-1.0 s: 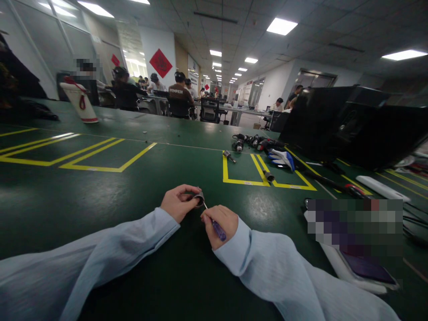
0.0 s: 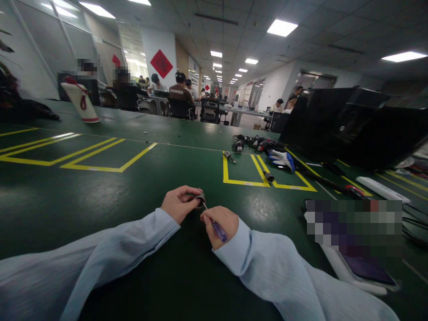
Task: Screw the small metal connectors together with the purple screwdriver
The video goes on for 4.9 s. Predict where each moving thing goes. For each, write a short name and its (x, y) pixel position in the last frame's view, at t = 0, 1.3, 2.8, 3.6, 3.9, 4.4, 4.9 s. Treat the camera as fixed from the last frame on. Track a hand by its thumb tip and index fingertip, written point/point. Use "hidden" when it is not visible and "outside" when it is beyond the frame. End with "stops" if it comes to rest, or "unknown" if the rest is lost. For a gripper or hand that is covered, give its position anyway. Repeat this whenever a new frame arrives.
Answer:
purple screwdriver: (217, 227) (265, 167) (243, 180) (223, 216) (230, 216) (235, 210) (246, 206)
small round metal connector: (199, 200) (163, 162) (167, 164) stops
small round metal connector: (269, 177) hidden (239, 174) (216, 215) (208, 206) stops
left hand: (204, 200)/(201, 195) (165, 161)/(163, 159) (202, 193)/(209, 191) (207, 227)/(220, 213) (211, 221)/(218, 217) (210, 221)/(221, 224) (202, 212)/(209, 201)
right hand: (206, 220)/(200, 224) (264, 168)/(264, 164) (242, 184)/(237, 178) (208, 227)/(212, 202) (215, 221)/(219, 200) (226, 206)/(222, 199) (232, 195)/(230, 210)

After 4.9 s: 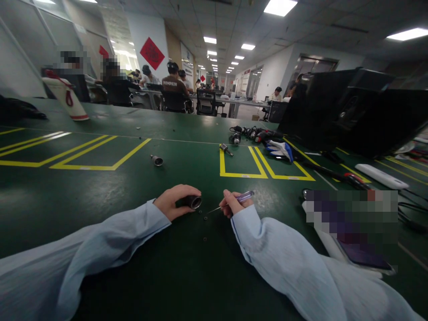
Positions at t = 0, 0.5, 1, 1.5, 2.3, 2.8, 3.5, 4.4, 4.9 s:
purple screwdriver: (237, 200) (234, 204) (237, 213) (225, 223) (227, 221) (223, 229) (224, 228) (236, 210) (233, 212)
right hand: (222, 189)/(221, 205) (220, 195)/(217, 212) (223, 203)/(217, 214) (209, 217)/(206, 222) (210, 216)/(207, 222) (209, 225)/(205, 230) (209, 223)/(206, 227) (219, 204)/(223, 225) (214, 207)/(218, 228)

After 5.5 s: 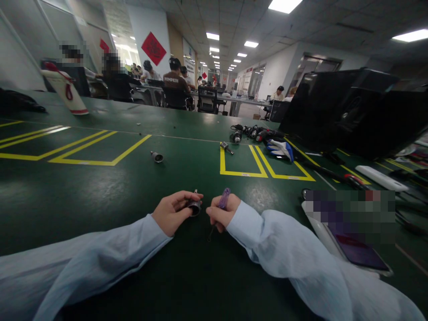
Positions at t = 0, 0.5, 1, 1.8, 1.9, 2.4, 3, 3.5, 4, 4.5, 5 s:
purple screwdriver: (223, 202) (226, 208) (224, 214) (214, 240) (217, 238) (225, 210) (230, 210) (230, 216) (228, 215) (228, 214) (226, 217)
left hand: (196, 210)/(199, 201) (196, 209)/(198, 197) (194, 206)/(195, 191) (195, 205)/(196, 197) (194, 204)/(195, 196) (193, 204)/(193, 192) (193, 205)/(191, 192) (194, 205)/(193, 192) (199, 210)/(200, 197) (196, 210)/(198, 197) (194, 209)/(193, 196)
right hand: (208, 211)/(212, 223) (214, 222)/(211, 219) (211, 211)/(206, 211) (203, 232)/(194, 231) (207, 226)/(198, 227) (212, 211)/(211, 209) (214, 209)/(214, 209) (216, 215)/(212, 216) (215, 215)/(211, 217) (214, 214)/(209, 215) (211, 219)/(208, 220)

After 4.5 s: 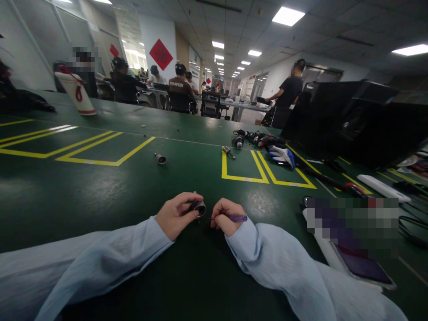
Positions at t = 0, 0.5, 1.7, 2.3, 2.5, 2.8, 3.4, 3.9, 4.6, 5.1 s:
purple screwdriver: (232, 218) (230, 222) (230, 219) (224, 228) (221, 230) (221, 235) (219, 234) (224, 205) (226, 193) (219, 200)
small round metal connector: (199, 209) (197, 207) (192, 202) (195, 208) (193, 208) (192, 210) (192, 209) (138, 161) (150, 161) (150, 161)
left hand: (201, 213)/(203, 200) (200, 212)/(199, 199) (194, 206)/(192, 193) (199, 210)/(199, 197) (197, 209)/(198, 199) (196, 209)/(197, 201) (197, 207)/(197, 201) (143, 163)/(142, 152) (201, 267)/(221, 235) (159, 168)/(155, 154)
right hand: (218, 218)/(214, 219) (216, 223)/(212, 224) (215, 214)/(213, 216) (213, 218)/(205, 220) (212, 221)/(202, 224) (210, 224)/(202, 226) (210, 222)/(201, 225) (211, 206)/(209, 203) (219, 197)/(215, 190) (215, 204)/(209, 195)

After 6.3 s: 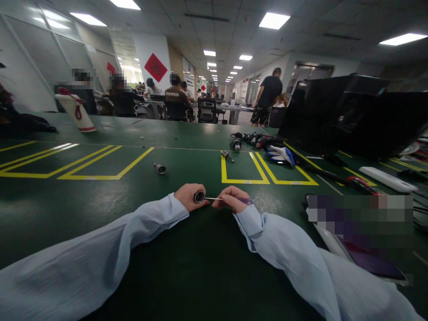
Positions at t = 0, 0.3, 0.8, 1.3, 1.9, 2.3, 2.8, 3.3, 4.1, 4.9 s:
purple screwdriver: (235, 200) (231, 208) (228, 205) (230, 208) (230, 206) (229, 209) (229, 207) stops
small round metal connector: (199, 196) (198, 203) (198, 205) stops
left hand: (208, 202)/(203, 199) (208, 207)/(203, 206) (208, 205)/(203, 208) (206, 208)/(203, 210) (206, 207)/(203, 210) (207, 207)/(203, 209) (208, 206)/(203, 209) (207, 209)/(203, 209) (207, 213)/(202, 214) (208, 212)/(205, 211)
right hand: (221, 195)/(221, 198) (214, 204)/(213, 209) stops

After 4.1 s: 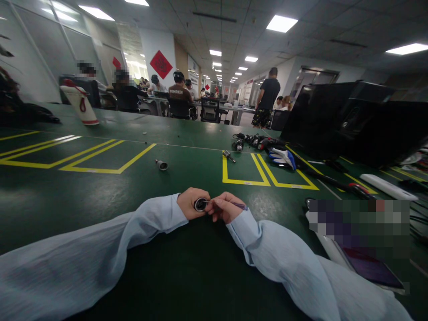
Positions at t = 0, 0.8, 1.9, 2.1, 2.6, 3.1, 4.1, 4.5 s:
purple screwdriver: (231, 204) (231, 204) (231, 217) (229, 218) (231, 211) (232, 210) (236, 206) (232, 209)
right hand: (217, 200)/(217, 205) (218, 200)/(218, 205) (215, 207)/(213, 216) (213, 209)/(212, 218) (214, 202)/(215, 213) (215, 201)/(215, 211) (221, 199)/(220, 208) (216, 201)/(216, 210)

